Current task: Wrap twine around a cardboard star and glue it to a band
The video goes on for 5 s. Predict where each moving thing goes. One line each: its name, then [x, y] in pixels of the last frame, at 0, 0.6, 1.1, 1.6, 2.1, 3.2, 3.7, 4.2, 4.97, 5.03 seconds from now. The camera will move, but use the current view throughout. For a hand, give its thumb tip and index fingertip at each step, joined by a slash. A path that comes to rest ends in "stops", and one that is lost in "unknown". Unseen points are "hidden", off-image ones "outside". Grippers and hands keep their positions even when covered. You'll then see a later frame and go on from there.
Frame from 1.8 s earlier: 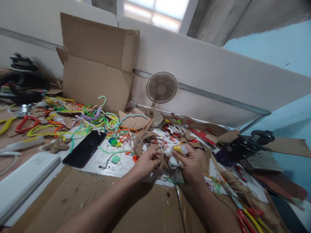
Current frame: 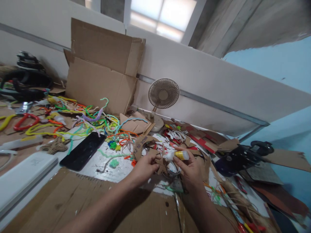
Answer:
right hand: [173, 157]/[174, 151] [171, 160]/[173, 154] [173, 157]/[175, 156] [173, 157]/[176, 157] [173, 156]/[176, 159] [172, 158]/[172, 152] [172, 156]/[172, 155] [172, 156]/[175, 157] [170, 157]/[172, 156] [170, 157]/[172, 157]

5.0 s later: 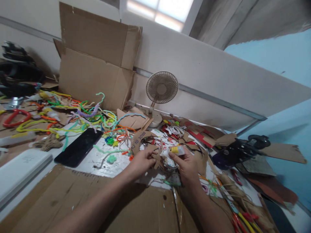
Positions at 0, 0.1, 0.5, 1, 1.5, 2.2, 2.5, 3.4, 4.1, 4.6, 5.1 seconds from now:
small white glue bottle with yellow label: [174, 151] [174, 151] [173, 151] [172, 152] [171, 153] [174, 151] [177, 149] [175, 151] [182, 142] [163, 125] [158, 127]
cardboard star: [158, 159] [157, 157] [157, 156] [155, 154] [155, 154] [156, 155] [160, 160] [155, 151] [145, 139] [144, 135] [143, 136]
left hand: [155, 164]/[162, 161] [156, 164]/[161, 160] [157, 162]/[162, 160] [160, 158]/[163, 156] [157, 158]/[161, 156] [160, 158]/[162, 157] [159, 163]/[164, 161] [155, 154]/[157, 149] [145, 142]/[144, 137] [141, 139]/[140, 133] [141, 138]/[141, 133]
right hand: [168, 152]/[170, 151] [168, 152]/[170, 152] [168, 152]/[169, 152] [167, 154]/[168, 154] [166, 155]/[167, 154] [168, 154]/[169, 153] [171, 151]/[172, 148] [169, 154]/[170, 150] [179, 142]/[180, 142] [157, 124]/[159, 124] [155, 125]/[156, 124]

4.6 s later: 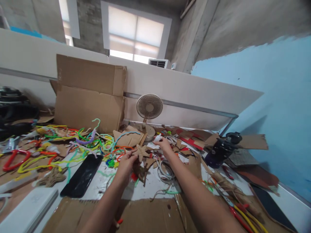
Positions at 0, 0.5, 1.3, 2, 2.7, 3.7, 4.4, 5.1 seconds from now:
cardboard star: [142, 152] [142, 153] [150, 158] [151, 158] [162, 169] stops
short piece of twine: [160, 192] [160, 192] [159, 195] [156, 197] [168, 168] stops
left hand: [140, 156]/[138, 151] [140, 156]/[139, 150] [147, 159]/[146, 155] [152, 162]/[149, 157] [168, 177]/[163, 168] [170, 176]/[166, 171] [165, 167]/[163, 166] [168, 168]/[160, 170]
right hand: [152, 138]/[154, 138] [151, 139]/[152, 138] [163, 194]/[158, 192] [157, 196]/[156, 197] [168, 169]/[168, 170] [168, 170]/[168, 172] stops

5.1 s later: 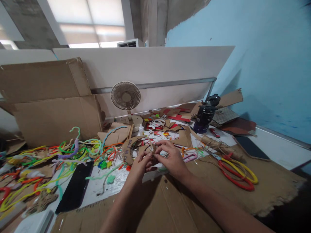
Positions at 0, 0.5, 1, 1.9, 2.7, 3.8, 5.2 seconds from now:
left hand: [155, 152]/[150, 155] [152, 150]/[151, 154] [151, 150]/[149, 155] [151, 150]/[148, 153] [150, 150]/[148, 154] [157, 154]/[154, 155] [160, 158]/[154, 158]

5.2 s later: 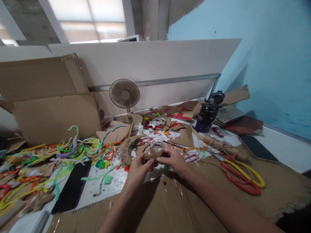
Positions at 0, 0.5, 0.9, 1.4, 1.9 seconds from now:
cardboard star: [153, 156] [153, 155] [155, 155] [154, 166] [155, 174]
short piece of twine: [153, 157] [153, 157] [155, 157] [154, 167] [155, 175]
left hand: [159, 159]/[152, 159] [155, 158]/[153, 158] [152, 154]/[151, 157] [141, 146]/[142, 148] [138, 157]/[135, 167]
right hand: [156, 161]/[156, 158] [156, 159]/[155, 156] [156, 160]/[155, 156] [157, 167]/[159, 166] [167, 148]/[168, 158]

